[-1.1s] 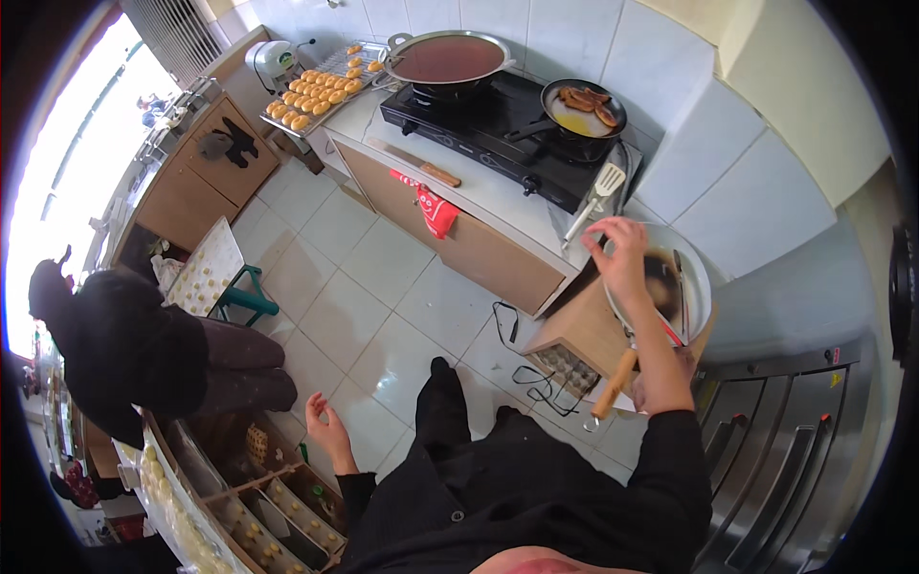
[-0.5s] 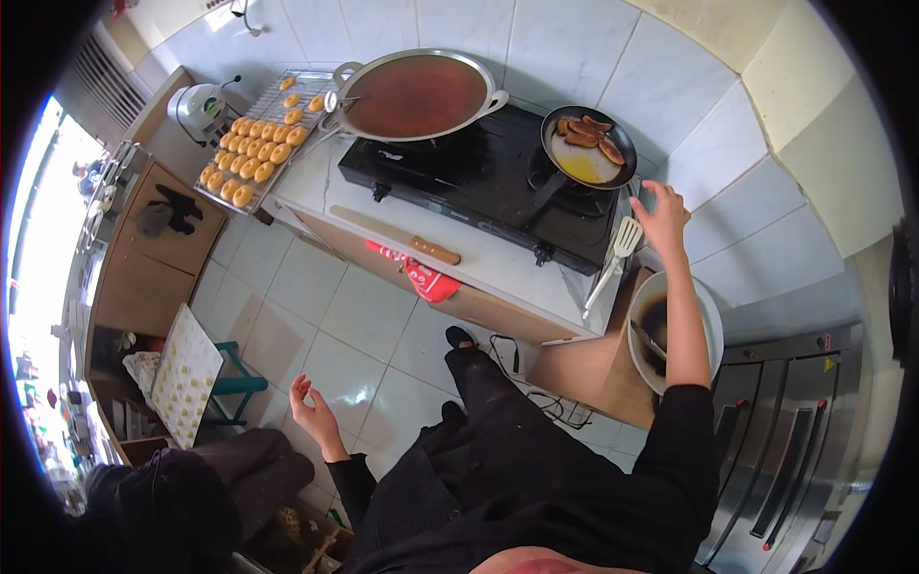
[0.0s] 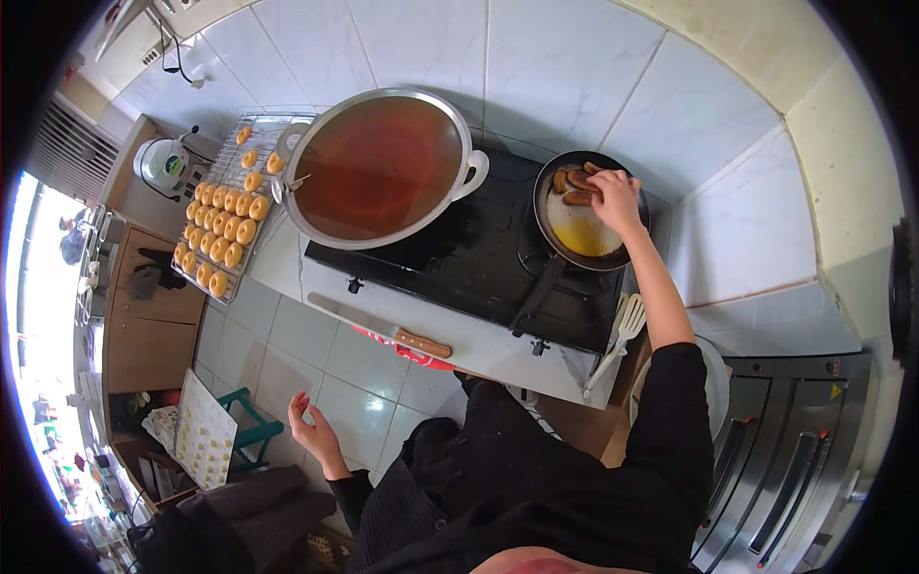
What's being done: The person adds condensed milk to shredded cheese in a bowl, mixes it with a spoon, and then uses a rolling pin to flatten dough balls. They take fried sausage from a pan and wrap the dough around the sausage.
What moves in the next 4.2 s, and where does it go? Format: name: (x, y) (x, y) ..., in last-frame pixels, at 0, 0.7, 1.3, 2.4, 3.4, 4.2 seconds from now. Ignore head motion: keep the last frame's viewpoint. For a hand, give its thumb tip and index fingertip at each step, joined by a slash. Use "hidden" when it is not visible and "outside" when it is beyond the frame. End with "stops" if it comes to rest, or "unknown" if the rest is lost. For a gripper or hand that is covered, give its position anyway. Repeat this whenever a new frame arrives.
fried brown sausage piece: (580, 179) (578, 174) (608, 165) (414, 321) (325, 481) outside
fried brown sausage piece: (577, 198) (577, 198) (577, 198) (581, 197) (505, 226) outside
left hand: (309, 407)/(301, 394) (300, 382)/(296, 370) (355, 333)/(351, 317) (412, 339)/(406, 312) (337, 491)/(318, 471) outside
right hand: (598, 197)/(594, 182) (584, 186)/(585, 176) (620, 172)/(621, 158) (588, 204)/(585, 185) (525, 229)/(495, 206) outside

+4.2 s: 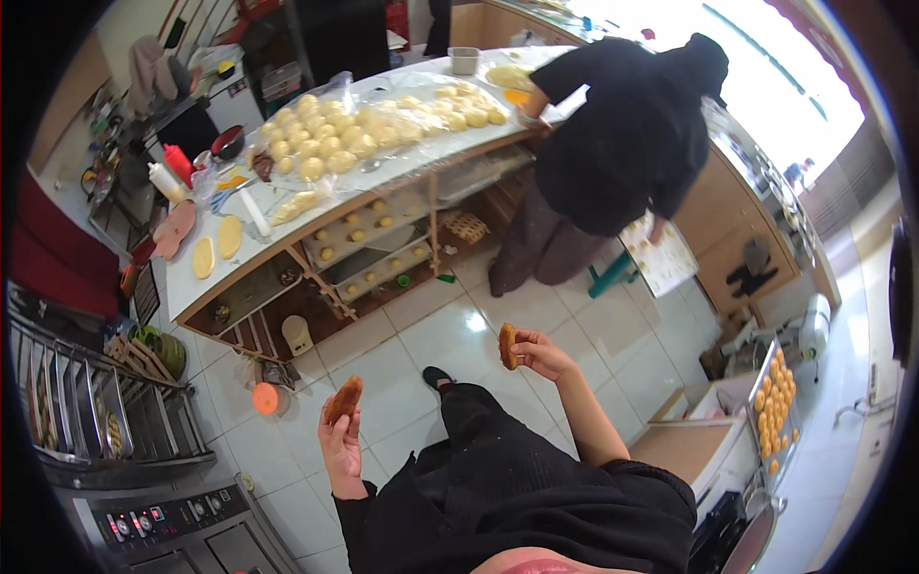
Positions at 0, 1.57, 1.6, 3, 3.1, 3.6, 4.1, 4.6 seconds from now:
fried brown sausage piece: (345, 400) (151, 312) (151, 308) (181, 251) (179, 249) (184, 247) (183, 247) (201, 249)
fried brown sausage piece: (508, 346) (236, 224) stops
left hand: (348, 416)/(335, 394) (151, 317)/(151, 313) (150, 313)/(150, 308) (180, 256)/(180, 251) (178, 254)/(179, 250) (184, 251)/(184, 246) (182, 251)/(182, 246) (199, 256)/(201, 248)
right hand: (514, 348)/(503, 339) (242, 225)/(239, 218) (240, 225)/(237, 218) (241, 226)/(240, 219) (242, 225)/(241, 219) (240, 230)/(239, 222) (233, 233)/(233, 220) (211, 251)/(207, 236)

